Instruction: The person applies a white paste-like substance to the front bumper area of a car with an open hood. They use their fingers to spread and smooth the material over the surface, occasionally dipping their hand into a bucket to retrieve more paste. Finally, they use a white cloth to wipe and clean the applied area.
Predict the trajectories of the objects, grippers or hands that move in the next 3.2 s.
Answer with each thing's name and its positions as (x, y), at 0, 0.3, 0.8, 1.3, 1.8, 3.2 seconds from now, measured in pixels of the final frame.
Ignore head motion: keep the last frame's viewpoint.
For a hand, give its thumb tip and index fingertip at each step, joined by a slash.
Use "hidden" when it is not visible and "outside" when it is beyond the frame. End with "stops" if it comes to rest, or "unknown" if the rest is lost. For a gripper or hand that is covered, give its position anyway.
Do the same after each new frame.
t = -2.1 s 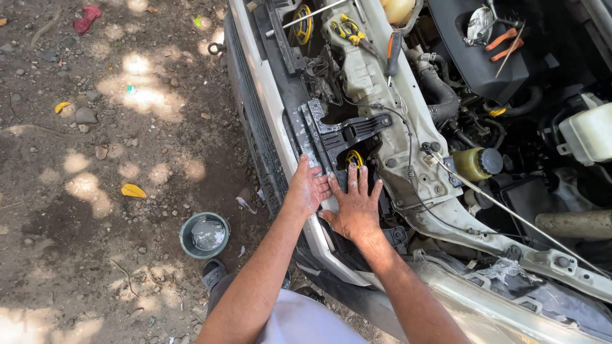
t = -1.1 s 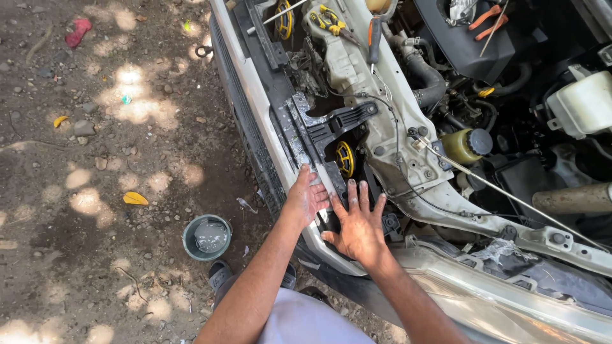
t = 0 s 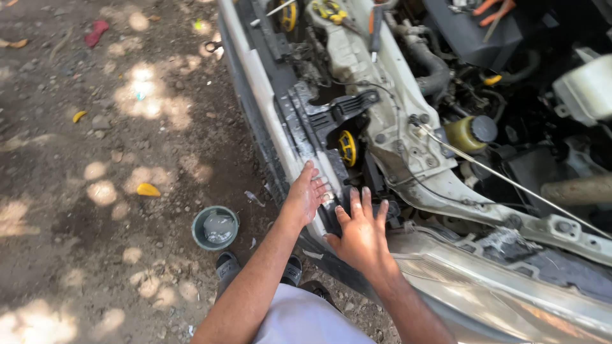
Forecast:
left hand: (305, 163)/(317, 172) (244, 200)/(260, 201) (219, 269)/(228, 270) (203, 251)/(212, 254) (227, 223)/(240, 225) (230, 227)/(235, 228)
right hand: (329, 239)/(341, 207) (305, 258)/(313, 248) (257, 254)/(256, 249) (268, 231)/(270, 233) (231, 229)/(230, 233) (234, 238)/(232, 239)

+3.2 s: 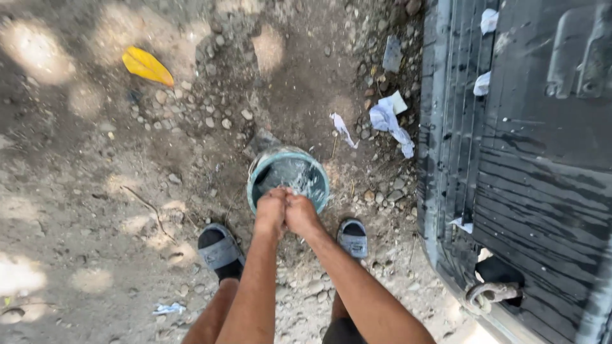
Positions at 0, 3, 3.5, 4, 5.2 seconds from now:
right hand: (286, 202)/(281, 203) outside outside outside outside

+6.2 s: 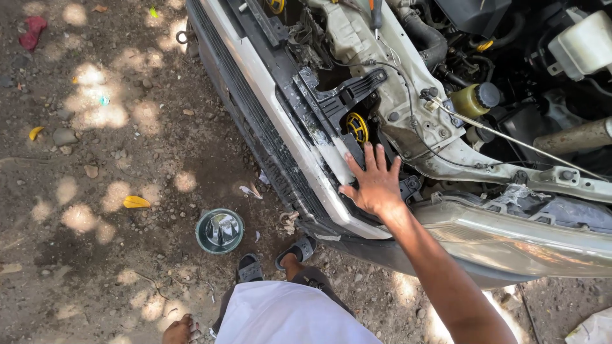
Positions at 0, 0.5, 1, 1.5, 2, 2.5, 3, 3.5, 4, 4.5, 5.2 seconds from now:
left hand: (189, 310)/(192, 316) (187, 309)/(192, 315) (188, 308)/(191, 316) (188, 303)/(192, 309) (189, 308)/(193, 314) (189, 308)/(193, 316) (190, 308)/(194, 316) (189, 314)/(192, 320) (189, 312)/(193, 320) (194, 297)/(198, 304) (196, 302)/(199, 311)
right hand: (340, 188)/(348, 155) (355, 208)/(364, 175) (357, 190)/(377, 154) (351, 170)/(380, 143) (358, 177)/(382, 151) (358, 174)/(381, 148) (347, 163)/(373, 137) (343, 151)/(369, 126) (349, 171)/(372, 142) (323, 214)/(346, 185) (328, 219)/(348, 182)

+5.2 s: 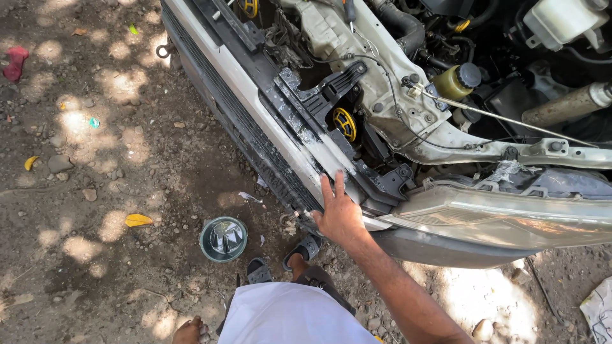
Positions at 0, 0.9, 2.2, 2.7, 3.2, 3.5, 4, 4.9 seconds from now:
left hand: (200, 312)/(204, 320) (198, 310)/(202, 318) (326, 174)/(325, 181) (332, 163)/(329, 172) (320, 141)/(319, 147) (305, 136)/(312, 154) (294, 123)/(317, 149) (255, 118)/(274, 140)
right hand: (314, 214)/(329, 174) (322, 212)/(338, 172) (407, 198)/(413, 187) (439, 183)/(443, 175) (439, 183)/(443, 175) (410, 190)/(411, 178) (321, 212)/(329, 205) (301, 172)/(296, 161)

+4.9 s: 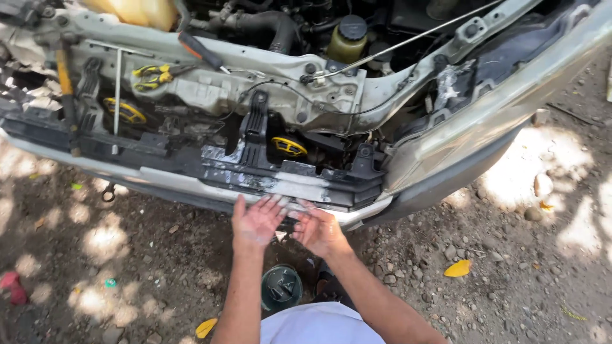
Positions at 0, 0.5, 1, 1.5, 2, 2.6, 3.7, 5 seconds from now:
small teal bucket: (281, 288) (281, 288) (281, 288) (281, 288) (296, 283) (280, 281) (258, 335) (258, 335)
white cloth: (284, 219) (284, 219) (284, 219) (284, 219) (284, 219) (284, 219) (284, 219) (284, 244)
left hand: (239, 196)/(268, 197) (219, 235)/(221, 237) (232, 304)/(230, 300) (270, 305)/(262, 299) (275, 292)/(268, 296) (252, 300)/(255, 302) (252, 294)/(258, 294) outside
right hand: (311, 207)/(300, 201) (380, 244)/(379, 256) (326, 321)/(334, 325) (305, 326)/(308, 327) (293, 300)/(296, 295) (262, 269)/(260, 277) (242, 312)/(238, 294) (283, 261)/(284, 248)

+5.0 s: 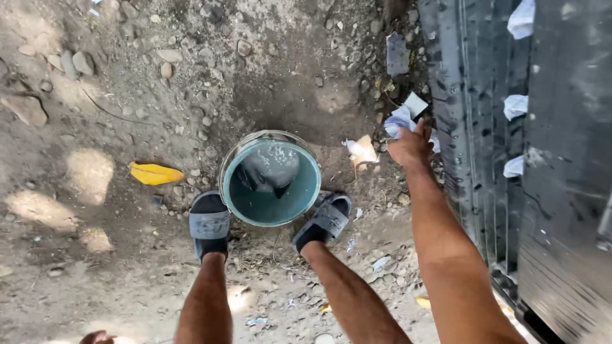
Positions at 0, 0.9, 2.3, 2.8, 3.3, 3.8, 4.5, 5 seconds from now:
left hand: (111, 320)/(101, 310) outside/(429, 312) unknown
right hand: (388, 141)/(399, 127) outside unknown

